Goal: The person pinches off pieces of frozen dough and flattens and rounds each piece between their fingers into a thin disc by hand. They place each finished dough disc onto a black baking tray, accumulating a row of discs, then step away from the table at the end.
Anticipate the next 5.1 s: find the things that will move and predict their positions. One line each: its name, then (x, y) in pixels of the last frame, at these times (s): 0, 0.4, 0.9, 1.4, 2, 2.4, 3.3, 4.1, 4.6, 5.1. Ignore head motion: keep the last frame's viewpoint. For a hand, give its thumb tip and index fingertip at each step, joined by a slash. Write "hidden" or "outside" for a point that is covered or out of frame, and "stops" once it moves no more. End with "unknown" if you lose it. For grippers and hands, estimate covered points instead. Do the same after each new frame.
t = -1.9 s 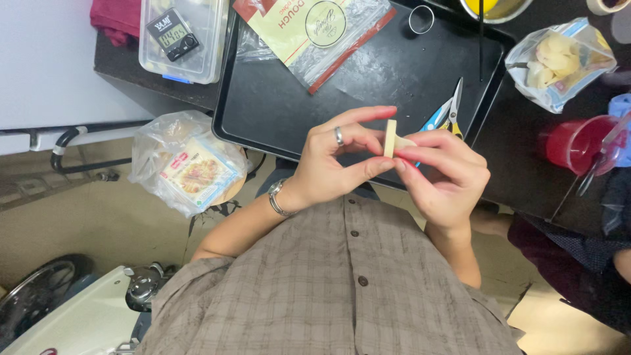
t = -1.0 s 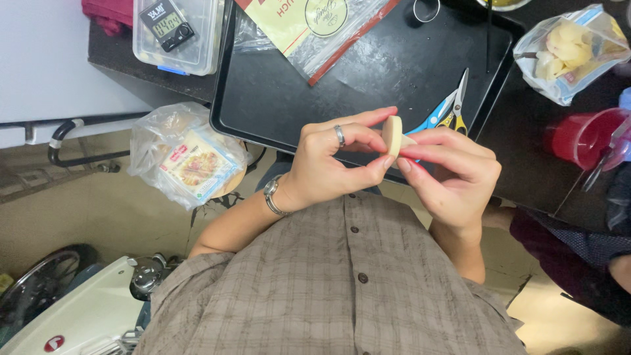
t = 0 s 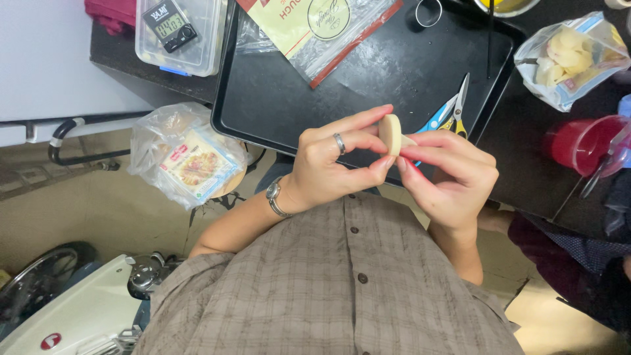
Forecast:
bunch of thin dough discs: (407, 143) (403, 146) (405, 141) (417, 122) (412, 140) (412, 142) (409, 144) (416, 141) (407, 136) (410, 135)
left hand: (387, 158)/(384, 146) (383, 162)/(380, 149) (381, 160)/(379, 153) (365, 135)/(370, 112) (386, 157)/(386, 143) (388, 158)/(387, 146) (387, 163)/(388, 150) (389, 161)/(394, 125) (376, 155)/(381, 114) (386, 166)/(388, 126)
right hand: (399, 155)/(405, 142) (398, 158)/(404, 148) (398, 154)/(405, 142) (435, 122)/(451, 118) (403, 152)/(409, 140) (405, 156)/(408, 142) (404, 157)/(408, 148) (401, 151)/(411, 137) (411, 142)/(413, 136) (404, 155)/(415, 135)

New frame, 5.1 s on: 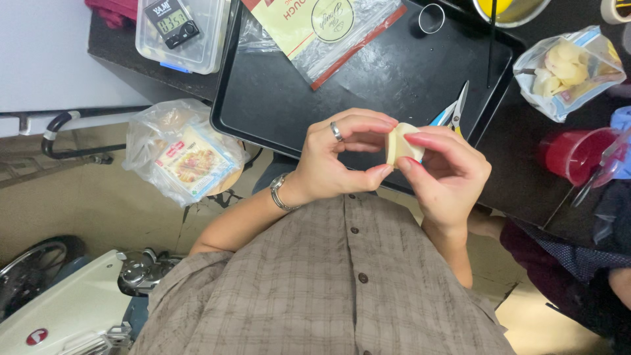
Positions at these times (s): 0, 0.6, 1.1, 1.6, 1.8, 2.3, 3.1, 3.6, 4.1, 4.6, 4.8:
thick stack of dough discs: (391, 147) (389, 135) (394, 138) (396, 140) (397, 138) (396, 137) (394, 132) (392, 138) (396, 137) (381, 145) (380, 138)
left hand: (385, 170)/(389, 131) (378, 155)/(372, 139) (387, 161)/(390, 148) (386, 161)/(389, 148) (388, 159)/(389, 148) (388, 157)/(388, 147) (387, 155)/(386, 144) (386, 159)/(379, 149) (387, 161)/(386, 151) (382, 160)/(367, 157) (384, 153)/(365, 154)
right hand: (403, 160)/(414, 140) (419, 147)/(423, 135) (402, 158)/(408, 143) (403, 163)/(410, 146) (402, 159)/(411, 145) (404, 159)/(410, 146) (405, 157)/(411, 142) (397, 161)/(403, 150) (396, 158)/(405, 143) (402, 149)/(412, 141) (404, 149)/(420, 127)

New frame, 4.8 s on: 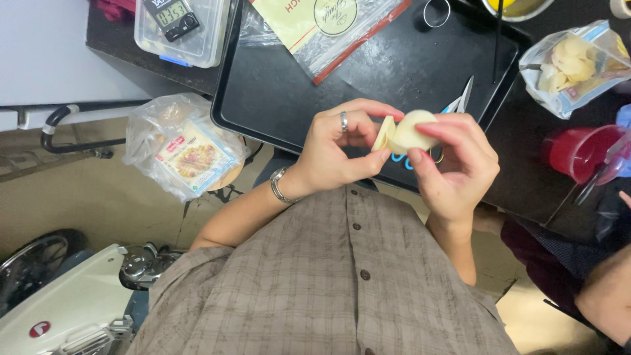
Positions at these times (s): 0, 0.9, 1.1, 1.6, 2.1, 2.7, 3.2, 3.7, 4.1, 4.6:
thick stack of dough discs: (383, 135) (384, 144) (387, 134) (373, 133) (376, 114) (379, 119) (380, 126) (390, 117) (396, 122) (395, 132)
bunch of thin dough discs: (416, 130) (421, 123) (418, 119) (433, 109) (427, 102) (403, 112) (400, 114) (418, 115) (418, 124) (417, 133)
left hand: (386, 150)/(368, 151) (377, 152)/(362, 155) (385, 147)/(371, 147) (362, 130)/(356, 133) (373, 114)/(378, 105) (367, 106)/(385, 105) (362, 126)/(385, 109) (375, 141)/(391, 99) (388, 149)/(386, 128) (389, 157)/(388, 144)
right hand: (407, 146)/(423, 124) (429, 121)/(431, 121) (415, 145)/(427, 125) (451, 104)/(450, 103) (433, 101)/(436, 87) (399, 120)/(398, 111) (384, 134)/(395, 119) (397, 124)/(408, 119) (398, 136)/(406, 128) (400, 152)/(408, 140)

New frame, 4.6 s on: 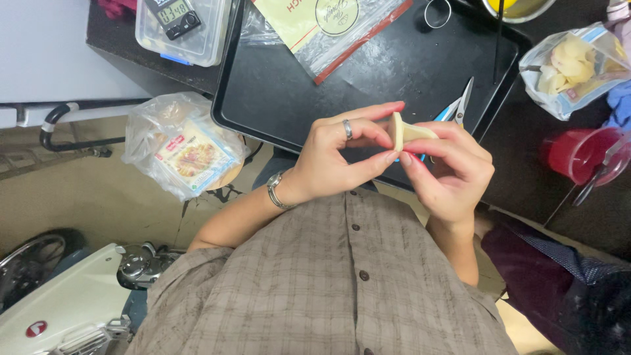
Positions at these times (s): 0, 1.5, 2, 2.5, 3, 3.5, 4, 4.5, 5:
thick stack of dough discs: (396, 132) (399, 144) (395, 143) (388, 146) (393, 143) (391, 142) (387, 144) (370, 132) (382, 127)
bunch of thin dough discs: (419, 133) (424, 141) (421, 143) (412, 138) (417, 137) (419, 123) (415, 118) (413, 114) (402, 131)
left hand: (391, 157)/(389, 144) (393, 168)/(391, 155) (391, 165)/(387, 153) (380, 161)/(382, 153) (389, 163)/(391, 152) (384, 158)/(382, 153) (374, 154)/(374, 152) (356, 138)/(348, 144) (379, 145)/(375, 138)
right hand: (401, 152)/(410, 140) (408, 159)/(415, 145) (407, 158)/(412, 146) (402, 156)/(409, 147) (394, 154)/(405, 138) (412, 137)/(412, 128) (415, 126)/(412, 125) (424, 110)/(429, 103) (392, 143)/(396, 133)

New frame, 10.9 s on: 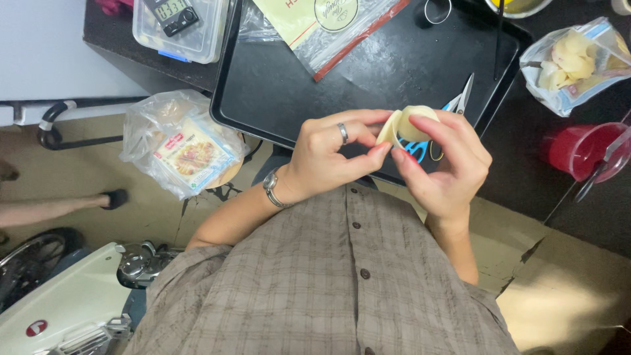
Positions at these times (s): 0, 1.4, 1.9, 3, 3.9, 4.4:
thick stack of dough discs: (388, 129) (394, 124) (368, 106) (405, 127) stops
bunch of thin dough discs: (417, 122) (414, 128) (403, 102) (367, 88) stops
left hand: (384, 148)/(374, 144) (389, 150)/(385, 135) (359, 111)/(353, 87) (390, 152)/(394, 138) (387, 155)/(391, 142) (388, 156)/(392, 143)
right hand: (402, 150)/(419, 126) (402, 138)/(407, 130) (408, 100)/(414, 78) (406, 146)/(412, 137) stops

